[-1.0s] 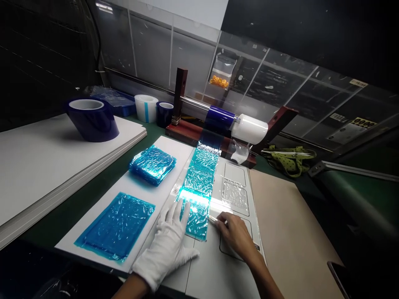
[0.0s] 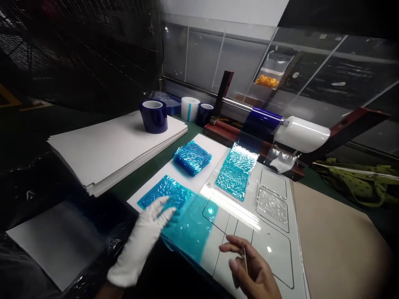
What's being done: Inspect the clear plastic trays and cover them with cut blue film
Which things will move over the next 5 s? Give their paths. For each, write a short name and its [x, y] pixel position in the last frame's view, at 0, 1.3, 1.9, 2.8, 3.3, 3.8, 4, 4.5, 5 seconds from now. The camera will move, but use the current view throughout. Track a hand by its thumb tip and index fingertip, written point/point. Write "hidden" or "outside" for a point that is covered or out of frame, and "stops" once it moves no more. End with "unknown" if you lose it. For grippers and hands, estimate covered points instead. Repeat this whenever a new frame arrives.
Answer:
craft knife: [244, 259] [260, 204] [266, 243] outside [298, 255] [272, 216] [276, 216] [279, 218] [277, 216]
tray covered in blue film: [188, 226] [163, 198] stops
tray covered in blue film: [233, 180] [234, 181] [228, 211] outside outside [212, 292] stops
left hand: [174, 205]/[170, 195] [233, 181]/[239, 177] [215, 216]/[242, 216] [204, 284]/[221, 277] [204, 292]/[222, 268] [230, 192]/[218, 177] [234, 198]/[221, 177] [236, 194]/[226, 180] unknown
right hand: [233, 253]/[230, 238] [261, 204]/[258, 208] [249, 230]/[249, 243] outside [277, 230]/[273, 232] [259, 195]/[254, 198] [265, 196]/[260, 200] [266, 197]/[263, 201] [265, 193]/[260, 199]

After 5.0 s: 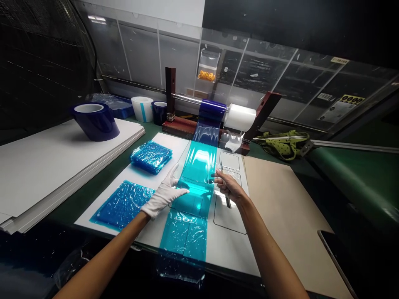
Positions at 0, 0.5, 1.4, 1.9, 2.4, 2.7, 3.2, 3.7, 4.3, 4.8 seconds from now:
craft knife: [225, 184] [235, 201] [213, 278] [209, 288] outside outside outside outside outside [223, 290]
tray covered in blue film: [181, 268] [181, 268] [182, 267] [177, 272] outside [175, 298] [176, 296] [177, 293] [181, 288] [183, 297]
right hand: [214, 169]/[213, 175] [225, 184]/[221, 188] [197, 269]/[198, 291] [193, 277]/[193, 297] outside outside outside outside outside outside/[219, 293]

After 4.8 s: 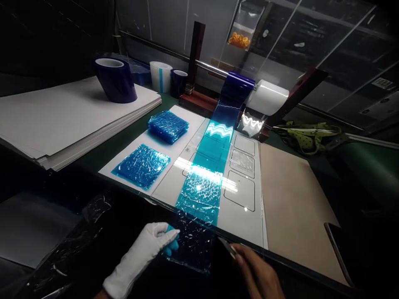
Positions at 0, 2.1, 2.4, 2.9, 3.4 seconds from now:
craft knife: [229, 248] [244, 214] [232, 210] [235, 206] [270, 198]
tray covered in blue film: [191, 247] [143, 165] stops
left hand: [182, 228]/[174, 244] [141, 154]/[127, 144] [198, 205]/[198, 168] [185, 188]/[207, 178] [198, 204]/[209, 191]
right hand: [232, 256]/[225, 250] [245, 218]/[242, 215] [234, 210]/[230, 212] [239, 208]/[234, 210] [272, 198]/[265, 195]

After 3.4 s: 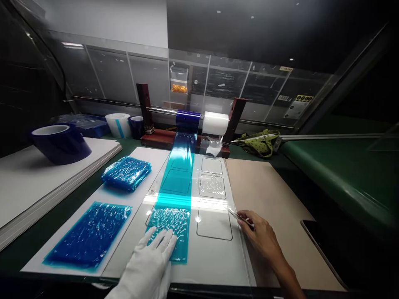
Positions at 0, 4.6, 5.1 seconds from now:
craft knife: [241, 218] [263, 210] [263, 210]

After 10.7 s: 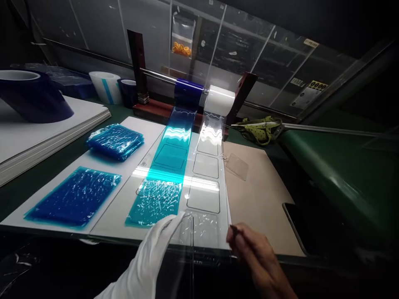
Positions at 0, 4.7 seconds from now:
craft knife: [236, 231] [265, 217]
clear plastic tray: [185, 249] [208, 273]
left hand: [171, 255]/[177, 216] [191, 252]/[222, 251]
right hand: [236, 236]/[225, 242] outside/[355, 284]

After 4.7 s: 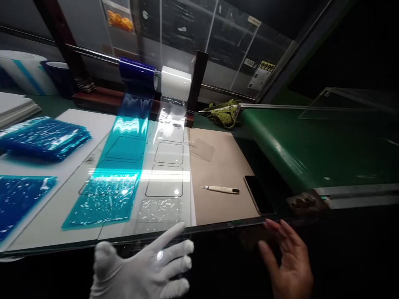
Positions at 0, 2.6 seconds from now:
clear plastic tray: [163, 253] [157, 176]
right hand: [261, 244]/[281, 225] [170, 174]/[169, 148]

